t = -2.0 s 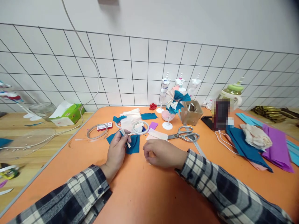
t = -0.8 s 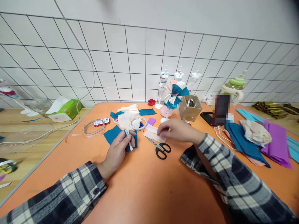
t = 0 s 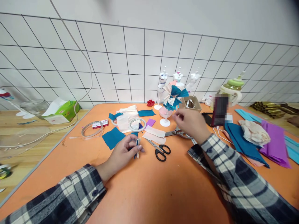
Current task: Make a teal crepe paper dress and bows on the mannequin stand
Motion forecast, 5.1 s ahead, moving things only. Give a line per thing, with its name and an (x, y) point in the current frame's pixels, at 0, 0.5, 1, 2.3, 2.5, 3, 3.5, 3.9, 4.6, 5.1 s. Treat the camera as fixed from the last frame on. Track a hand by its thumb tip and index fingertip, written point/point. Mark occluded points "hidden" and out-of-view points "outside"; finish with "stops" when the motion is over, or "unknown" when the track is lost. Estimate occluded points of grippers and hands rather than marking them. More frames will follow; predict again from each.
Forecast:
teal and cream crepe paper bow: (137, 148) (145, 168) (146, 164) (153, 155) (152, 157) (152, 162) (152, 153) (148, 158) (148, 156) (152, 161)
left hand: (142, 147)/(138, 144) (152, 161)/(147, 156) (152, 158)/(148, 159) (153, 156)/(147, 153) (154, 157)/(148, 155) (153, 162)/(149, 158) (153, 159)/(151, 152) (153, 158)/(150, 157) (152, 158)/(149, 157) (155, 166)/(156, 161)
right hand: (175, 115)/(176, 117) (148, 154)/(151, 153) (151, 156)/(150, 154) (153, 159)/(155, 155) (153, 158)/(153, 149) (154, 160)/(153, 153) (159, 150)/(160, 148) (156, 154)/(154, 149) (157, 157)/(155, 150) (158, 156)/(158, 158)

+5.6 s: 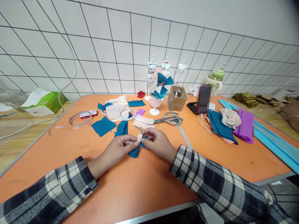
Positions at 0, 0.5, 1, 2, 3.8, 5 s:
teal and cream crepe paper bow: (137, 143) (136, 140) (135, 137) (135, 137) (157, 104) (146, 81)
mannequin stand with teal paper dress: (158, 89) (158, 89) (158, 89) (158, 89) (162, 86) (141, 98)
left hand: (141, 143)/(140, 145) (138, 138)/(137, 140) (136, 139)/(134, 135) (136, 137)/(132, 130) (159, 101)/(156, 102) (140, 124)/(143, 125)
right hand: (142, 140)/(140, 136) (139, 143)/(139, 134) (137, 141)/(139, 140) (137, 141)/(139, 138) (159, 105)/(159, 104) (146, 78)/(147, 80)

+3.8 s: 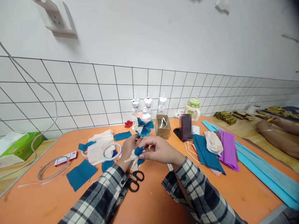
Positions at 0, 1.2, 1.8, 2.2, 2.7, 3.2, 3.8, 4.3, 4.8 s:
teal and cream crepe paper bow: (136, 157) (120, 145) (122, 141) (123, 138) (118, 146) (120, 143) (118, 144) (116, 148) (86, 165)
mannequin stand with teal paper dress: (144, 129) (116, 160) (116, 160) (113, 159) (117, 161) (116, 163) (109, 170) (101, 182) (56, 217)
left hand: (143, 140)/(141, 141) (119, 181)/(124, 179) (118, 179)/(122, 177) (119, 180)/(122, 176) (121, 180)/(126, 177) (121, 181)/(125, 180) (119, 182)/(122, 184) (113, 201)/(123, 192) (80, 171)/(103, 159)
right hand: (138, 159)/(139, 154) (119, 144)/(121, 142) (122, 139)/(123, 139) (125, 137)/(126, 137) (117, 145)/(119, 144) (121, 142)/(123, 143) (116, 144)/(119, 127) (109, 150)/(115, 129) (94, 163)/(106, 147)

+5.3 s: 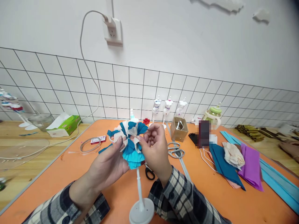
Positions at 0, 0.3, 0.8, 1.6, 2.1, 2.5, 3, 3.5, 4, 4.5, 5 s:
teal and cream crepe paper bow: (133, 139) (131, 138) (131, 141) (135, 144) (135, 147) (135, 144) (132, 144) (132, 143) (133, 144) (132, 145) (136, 148)
mannequin stand with teal paper dress: (135, 157) (134, 156) (131, 157) (133, 162) (134, 164) (132, 163) (132, 159) (132, 159) (133, 158) (132, 162) (134, 165)
left hand: (126, 137)/(138, 135) (129, 137)/(138, 132) (127, 140)/(135, 132) (137, 152)/(139, 141) (138, 156)/(141, 144) (135, 146)/(139, 143) (132, 137)/(138, 136) (133, 140)/(136, 137) (136, 141)/(139, 138) (137, 144)/(140, 140) (138, 154)/(140, 146)
right hand: (138, 138)/(144, 133) (139, 138)/(133, 135) (132, 143)/(135, 133) (146, 136)/(145, 133) (140, 140)/(139, 140) (142, 139)/(142, 132) (145, 138)/(141, 136) (140, 140)/(142, 140) (141, 138)/(141, 137) (142, 140)/(141, 131) (141, 135)/(146, 137)

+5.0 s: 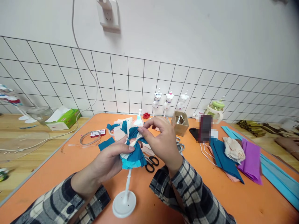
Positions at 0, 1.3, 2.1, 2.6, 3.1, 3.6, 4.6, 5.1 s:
left hand: (136, 147)/(138, 139) (144, 151)/(144, 139) (137, 137)/(143, 136) (141, 151)/(144, 140) (141, 153)/(145, 139) (141, 146)/(143, 134) (137, 153)/(140, 150) (134, 149)/(139, 147)
right hand: (140, 127)/(145, 130) (139, 131)/(139, 133) (145, 132)/(149, 120) (145, 131)/(146, 121) (143, 133)/(143, 118) (138, 135)/(145, 135) (143, 133)/(146, 134) (141, 134)/(145, 130)

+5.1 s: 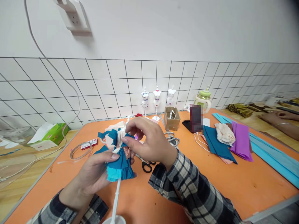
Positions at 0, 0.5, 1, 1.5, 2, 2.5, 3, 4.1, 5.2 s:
teal and cream crepe paper bow: (119, 149) (119, 147) (105, 144) (78, 141) (96, 133) (91, 142) (121, 137) (119, 152) (115, 155)
mannequin stand with teal paper dress: (121, 168) (124, 167) (113, 159) (96, 154) (110, 147) (109, 153) (123, 149) (124, 162) (117, 160)
left hand: (121, 156)/(126, 152) (128, 157)/(130, 151) (99, 143)/(119, 139) (82, 134)/(98, 133) (83, 139)/(101, 133) (99, 143)/(100, 126) (105, 142)/(101, 135) (110, 145)/(106, 147) (124, 155)/(114, 146)
right hand: (123, 139)/(128, 135) (129, 139)/(130, 137) (129, 136)/(132, 132) (103, 196)/(97, 186) (108, 180)/(107, 178) (118, 175)/(112, 177) (118, 172)/(112, 181) (118, 180)/(111, 188) (119, 177)/(117, 185)

